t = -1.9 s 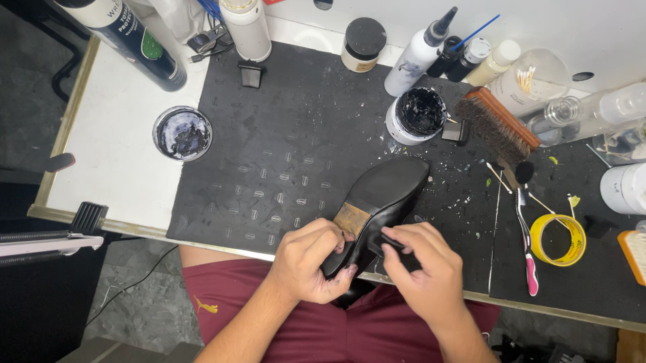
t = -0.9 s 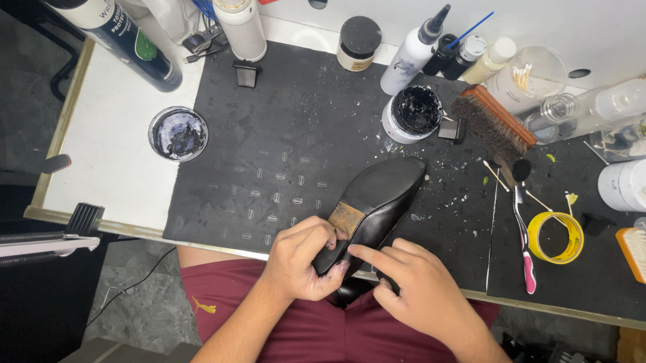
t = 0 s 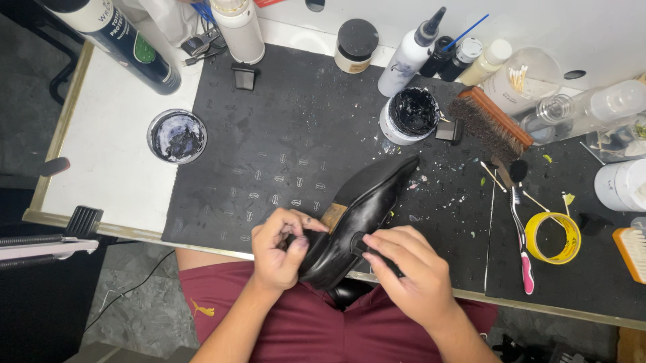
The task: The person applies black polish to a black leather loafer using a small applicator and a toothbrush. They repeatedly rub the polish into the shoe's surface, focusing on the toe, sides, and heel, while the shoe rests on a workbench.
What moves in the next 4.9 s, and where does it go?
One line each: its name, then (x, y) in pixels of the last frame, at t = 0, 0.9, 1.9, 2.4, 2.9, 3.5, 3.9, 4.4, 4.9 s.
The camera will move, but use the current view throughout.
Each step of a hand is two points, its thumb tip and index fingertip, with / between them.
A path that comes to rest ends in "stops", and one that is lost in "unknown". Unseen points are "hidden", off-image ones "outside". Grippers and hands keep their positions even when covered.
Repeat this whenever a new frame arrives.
black leather loafer: (355, 220) (328, 202) (334, 203) (336, 204) (340, 201) (343, 193) (346, 192) (347, 188) (351, 191)
small black polish applicator: (365, 247) (401, 145) (348, 219) (357, 209) (351, 230) (341, 259) (354, 250) (360, 229) (350, 259)
left hand: (304, 234)/(298, 233) (272, 231)/(265, 227) (287, 233)/(274, 228) (293, 236)/(283, 229) (283, 239)/(293, 219) (286, 219)/(304, 189) (294, 209)/(305, 181) (299, 210)/(309, 180) (307, 191)/(310, 180)
right hand: (368, 255)/(372, 237) (397, 156)/(402, 134) (349, 224)/(353, 211) (355, 222)/(360, 211) (354, 238)/(360, 226) (348, 266)/(351, 258) (365, 251)/(363, 244) (376, 250)/(359, 241) (363, 282)/(351, 267)

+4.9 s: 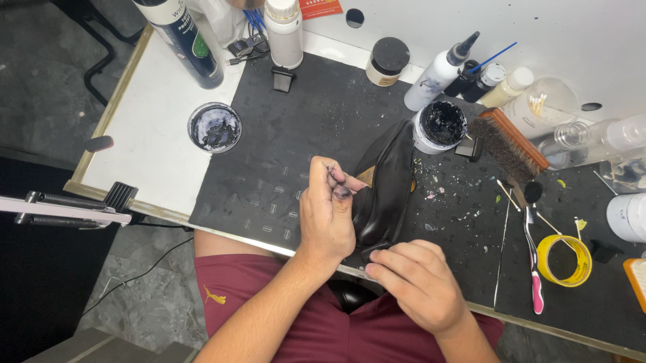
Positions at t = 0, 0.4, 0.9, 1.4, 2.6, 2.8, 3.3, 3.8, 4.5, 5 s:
black leather loafer: (383, 190) (387, 185) (394, 182) (378, 188) (375, 196) (374, 193) (367, 194) (365, 198) (371, 204) (377, 204)
small black polish applicator: (374, 255) (382, 235) (392, 232) (400, 215) (360, 247) (356, 253) (348, 258) (392, 201) (406, 185) (416, 194)
left hand: (346, 184)/(342, 178) (331, 188)/(349, 173) (366, 189)/(366, 176) (313, 197)/(334, 174) (308, 221)/(324, 198) (306, 223)/(323, 198) (279, 218)/(303, 206) (274, 217)/(300, 206) (294, 234)/(313, 220) (307, 244)/(316, 225)
right hand: (385, 279)/(376, 262) (394, 239)/(390, 236) (398, 261)/(390, 243) (408, 220)/(410, 214) (359, 253)/(367, 240) (358, 258)/(368, 246) (352, 268)/(359, 257) (392, 208)/(401, 196) (402, 190)/(412, 174) (417, 200)/(425, 185)

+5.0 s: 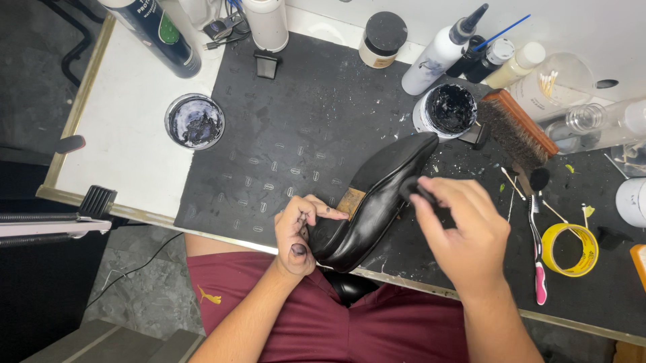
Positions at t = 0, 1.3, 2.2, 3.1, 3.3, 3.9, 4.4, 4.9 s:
black leather loafer: (374, 202) (373, 203) (372, 200) (354, 224) (352, 224) (357, 232) (351, 228) (344, 208)
small black polish applicator: (417, 191) (395, 219) (346, 278) (464, 192) (434, 199) (421, 204) (429, 203) (421, 194)
left hand: (300, 250)/(311, 224) (297, 245)/(312, 219) (282, 231)/(307, 213) (237, 204)/(279, 210) (240, 205)/(279, 210) (260, 224)/(286, 222) (249, 196)/(283, 217) (224, 179)/(284, 194)
right hand: (417, 197)/(426, 181) (397, 226)/(406, 214) (354, 286)/(357, 270) (466, 198)/(486, 182) (428, 211)/(446, 193) (424, 211)/(437, 194) (429, 208)/(443, 194) (426, 201)/(432, 186)

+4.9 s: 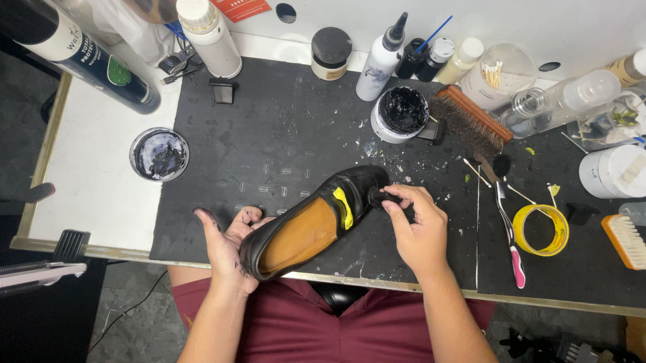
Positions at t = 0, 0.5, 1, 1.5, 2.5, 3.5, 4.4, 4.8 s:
black leather loafer: (316, 221) (317, 210) (287, 188) (300, 181) (355, 154) (351, 156) stops
small black polish applicator: (384, 198) (406, 197) (423, 175) (402, 101) (408, 211) (408, 201) (395, 217) (392, 197)
left hand: (193, 210)/(255, 216) (193, 207)/(260, 199) (212, 244)/(246, 216) (306, 265)/(253, 209) (386, 226)/(332, 183) (380, 227)/(332, 182) (373, 225)/(328, 178) (375, 225)/(333, 176)
right hand: (390, 203)/(392, 189) (411, 201)/(418, 186) (425, 182)/(438, 165) (404, 106)/(404, 91) (419, 213)/(425, 211) (420, 206)/(420, 203) (413, 224)/(405, 220) (407, 203)/(405, 198)

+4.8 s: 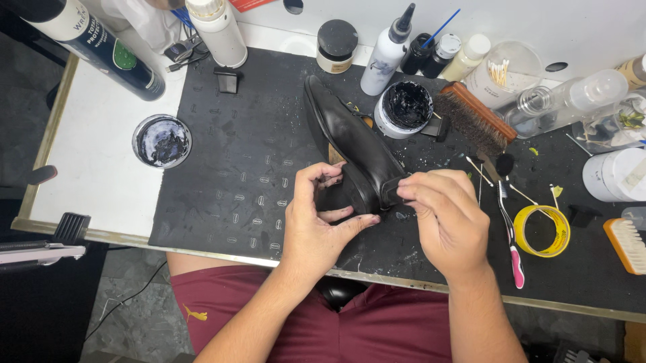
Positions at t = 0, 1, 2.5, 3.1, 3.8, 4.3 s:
black leather loafer: (353, 144) (350, 143) (337, 147) (353, 145) (342, 142) (307, 166)
small black polish applicator: (395, 190) (375, 210) (384, 209) (399, 198) (386, 206) (358, 217)
left hand: (377, 218)/(337, 169) (355, 206)/(304, 161) (347, 217)/(299, 175) (369, 209)/(316, 161) (357, 209)/(302, 167) (284, 222)/(265, 197)
right hand: (410, 197)/(408, 191) (388, 221)/(384, 216) (389, 216)/(396, 206) (408, 211)/(406, 207) (397, 213)/(395, 207) (360, 225)/(372, 211)

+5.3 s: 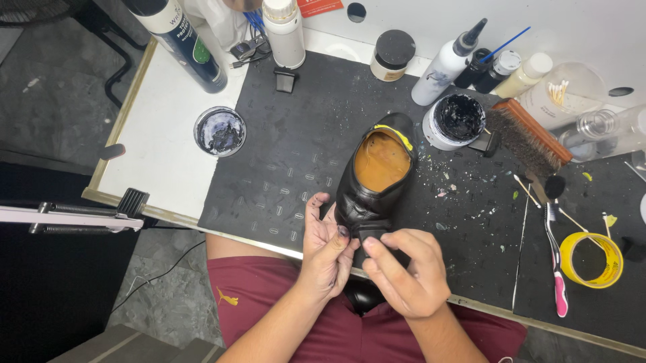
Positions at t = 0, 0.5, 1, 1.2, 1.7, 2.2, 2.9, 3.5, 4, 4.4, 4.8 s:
black leather loafer: (376, 174) (369, 175) (374, 191) (380, 196) stops
small black polish applicator: (371, 244) (401, 209) (472, 218) (494, 221) (483, 115) (471, 111) (411, 211) (403, 227) (380, 267) (373, 272) (346, 255)
left hand: (347, 228)/(327, 189) (331, 229)/(320, 195) (287, 242)/(312, 210) (324, 268)/(308, 219) (313, 181)/(324, 181) (315, 183)/(327, 186) (336, 197)/(336, 186) (328, 194)/(334, 185) (332, 192)/(330, 183) (329, 190)/(330, 184) (318, 184)/(328, 183)
right hand: (366, 254)/(375, 243) (409, 218)/(414, 208) (473, 225)/(481, 213) (495, 230)/(509, 218) (487, 122)/(492, 102) (476, 118)/(476, 99) (419, 219)/(418, 200) (412, 238)/(412, 221) (384, 271)/(382, 251) (383, 277)/(383, 263) (372, 266)/(355, 257)

